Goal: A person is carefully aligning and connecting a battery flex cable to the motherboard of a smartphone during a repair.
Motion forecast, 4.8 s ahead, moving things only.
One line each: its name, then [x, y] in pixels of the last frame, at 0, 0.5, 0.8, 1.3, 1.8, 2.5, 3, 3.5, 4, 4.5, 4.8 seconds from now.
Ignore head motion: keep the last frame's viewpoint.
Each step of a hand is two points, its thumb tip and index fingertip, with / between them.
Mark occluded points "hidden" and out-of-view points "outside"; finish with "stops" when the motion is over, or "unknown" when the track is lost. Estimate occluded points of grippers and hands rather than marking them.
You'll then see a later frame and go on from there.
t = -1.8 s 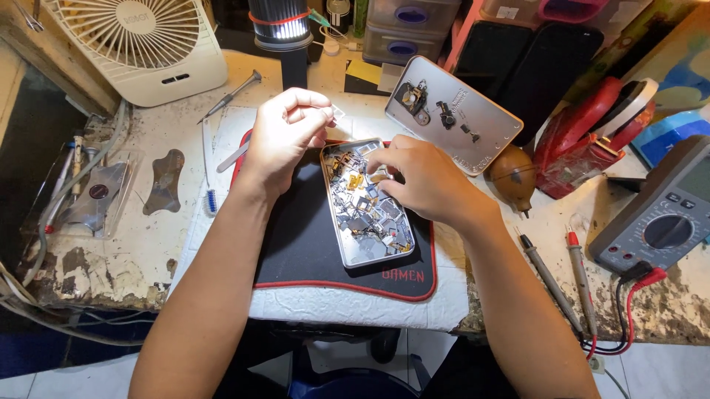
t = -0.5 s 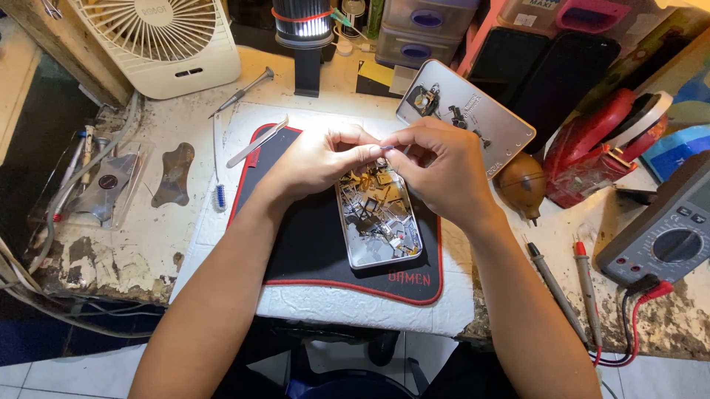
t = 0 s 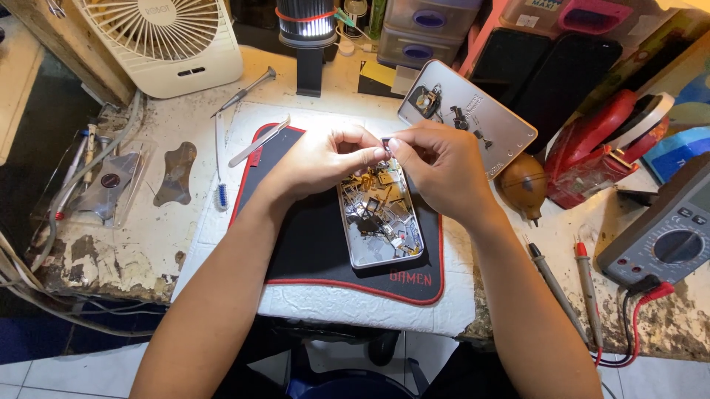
left hand: [382, 152]/[386, 156] [381, 150]/[382, 151] [345, 118]/[350, 123] [344, 117]/[349, 122] [344, 118]/[350, 124] [343, 117]/[349, 122] [345, 119]/[351, 124] [364, 121]/[367, 125] [404, 133]/[410, 136] [384, 143]/[390, 155] [379, 145]/[385, 151]
right hand: [395, 143]/[386, 138] [394, 146]/[391, 140] [403, 194]/[395, 186] [406, 205]/[406, 204] [399, 213]/[398, 202] [391, 205]/[382, 200] [387, 203]/[360, 200] [399, 211]/[379, 202] [433, 218]/[419, 206] [396, 156]/[393, 154] [392, 158]/[389, 152]

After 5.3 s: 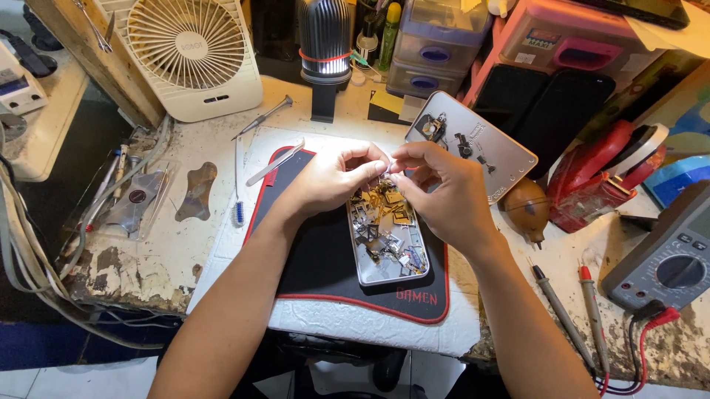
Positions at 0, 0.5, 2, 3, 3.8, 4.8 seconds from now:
silver SIM card tray: [388, 173] [391, 170] [397, 176] [387, 157] [388, 166] hidden
left hand: [385, 165]/[388, 173] [386, 165]/[389, 171] [384, 160]/[390, 160] [379, 156]/[384, 153] [380, 160]/[389, 167] [365, 185]/[352, 191]
right hand: [397, 178]/[392, 157] [404, 170]/[397, 155] [407, 157]/[408, 157] [405, 166]/[407, 148] [403, 169]/[398, 154] [419, 205]/[406, 205]

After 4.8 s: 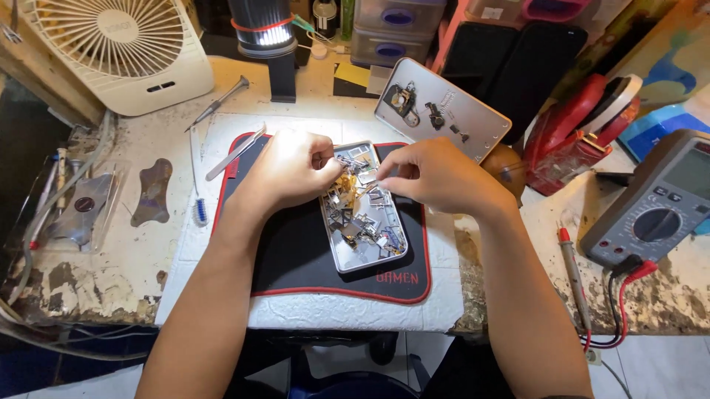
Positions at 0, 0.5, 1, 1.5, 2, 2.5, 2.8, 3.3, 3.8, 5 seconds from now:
left hand: [333, 167]/[321, 174] [335, 170]/[324, 180] [337, 170]/[323, 182] [336, 167]/[322, 181] [339, 173]/[326, 185] [341, 175]/[326, 185] [335, 168]/[320, 182] [330, 158]/[317, 171] [328, 151]/[315, 167] [337, 147]/[351, 139]
right hand: [390, 184]/[378, 185] [389, 197]/[371, 199] [381, 192]/[373, 187] [380, 195]/[374, 189] [379, 193]/[376, 192] [364, 195]/[352, 184] [378, 200]/[377, 191] [376, 202]/[373, 190] [380, 193]/[380, 197] [375, 202]/[375, 201]

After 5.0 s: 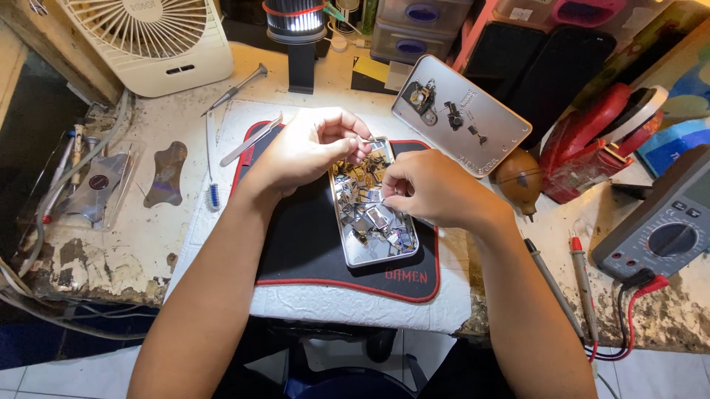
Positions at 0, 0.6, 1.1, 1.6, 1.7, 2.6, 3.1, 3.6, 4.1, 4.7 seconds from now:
silver SIM card tray: [371, 143] [376, 144] [380, 144] [377, 148] [377, 148] [378, 148] [378, 149] [380, 150] [352, 124] [355, 121]
metal SIM card tray: hidden [378, 140] [387, 140] [389, 143] [389, 143] [390, 144] [393, 150] [389, 147] [368, 161] hidden
left hand: [355, 142]/[369, 135] [375, 147]/[380, 149] [373, 147]/[379, 145] [367, 147]/[377, 136] [367, 147]/[379, 134] [368, 150]/[379, 130] [369, 151]/[379, 136] [374, 147]/[379, 144] [347, 123]/[349, 123] [344, 120]/[351, 119]
right hand: [390, 199]/[390, 199] [384, 146]/[379, 149] [397, 140]/[392, 147] [402, 146]/[395, 154] [401, 145]/[394, 156] [403, 148]/[398, 157] [404, 148]/[400, 161] [397, 144]/[402, 154] [376, 168]/[369, 173] [371, 177]/[371, 175]

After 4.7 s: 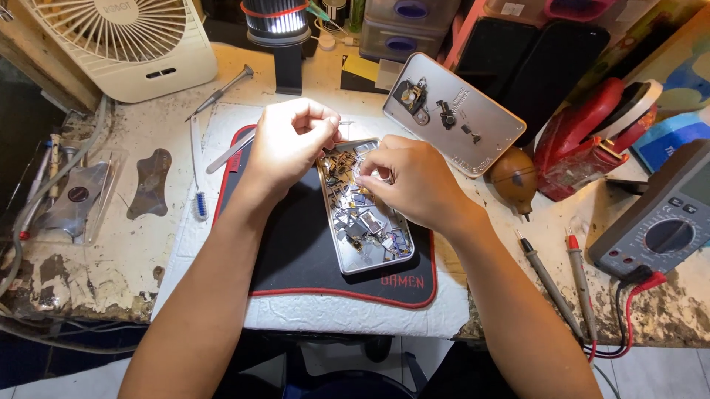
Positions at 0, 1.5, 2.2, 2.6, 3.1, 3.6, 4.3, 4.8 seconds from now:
silver SIM card tray: [345, 123] [344, 123] [342, 123] [345, 122] [345, 123] [351, 132] [369, 148] [360, 149]
black SIM card tray: hidden hidden hidden [371, 220] [371, 220] [375, 226] [376, 148] [376, 146]
left hand: [334, 122]/[341, 121] [333, 121]/[341, 121] [333, 120]/[339, 121] [334, 120]/[341, 120] [333, 120]/[340, 118] [339, 129]/[349, 123] [362, 156]/[368, 141] [360, 140]/[364, 136]
right hand: [364, 180]/[364, 179] [377, 197]/[402, 212] [371, 209]/[374, 194] [383, 219]/[381, 216] [380, 203]/[373, 200] [383, 225]/[386, 225] [387, 156]/[380, 150] [382, 152]/[373, 140]

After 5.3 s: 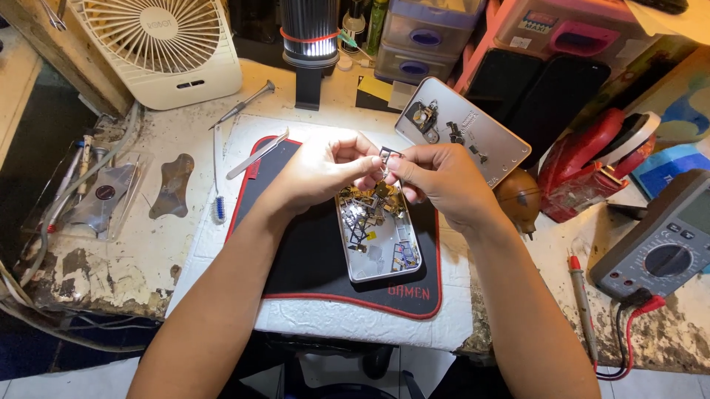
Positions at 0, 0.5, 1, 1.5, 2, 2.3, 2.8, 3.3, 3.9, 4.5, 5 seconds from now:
silver SIM card tray: [385, 173] [384, 170] [388, 176] [387, 190] [384, 188] [382, 183] [382, 184] [384, 187] [383, 187] [383, 187] [386, 179]
left hand: [383, 162]/[385, 164] [379, 161]/[380, 165] [382, 172]/[381, 175] [390, 184]/[388, 192] [386, 176]/[385, 190] [380, 171]/[383, 184] [380, 172]/[382, 186] [382, 173]/[385, 186] [382, 172]/[382, 185] [381, 172]/[384, 187] [381, 171]/[387, 177]
right hand: [392, 161]/[388, 173] [402, 148]/[393, 161] [402, 151]/[394, 165] [398, 158]/[394, 173] [391, 171]/[390, 181] [397, 173]/[386, 180] [400, 168]/[391, 174] stops

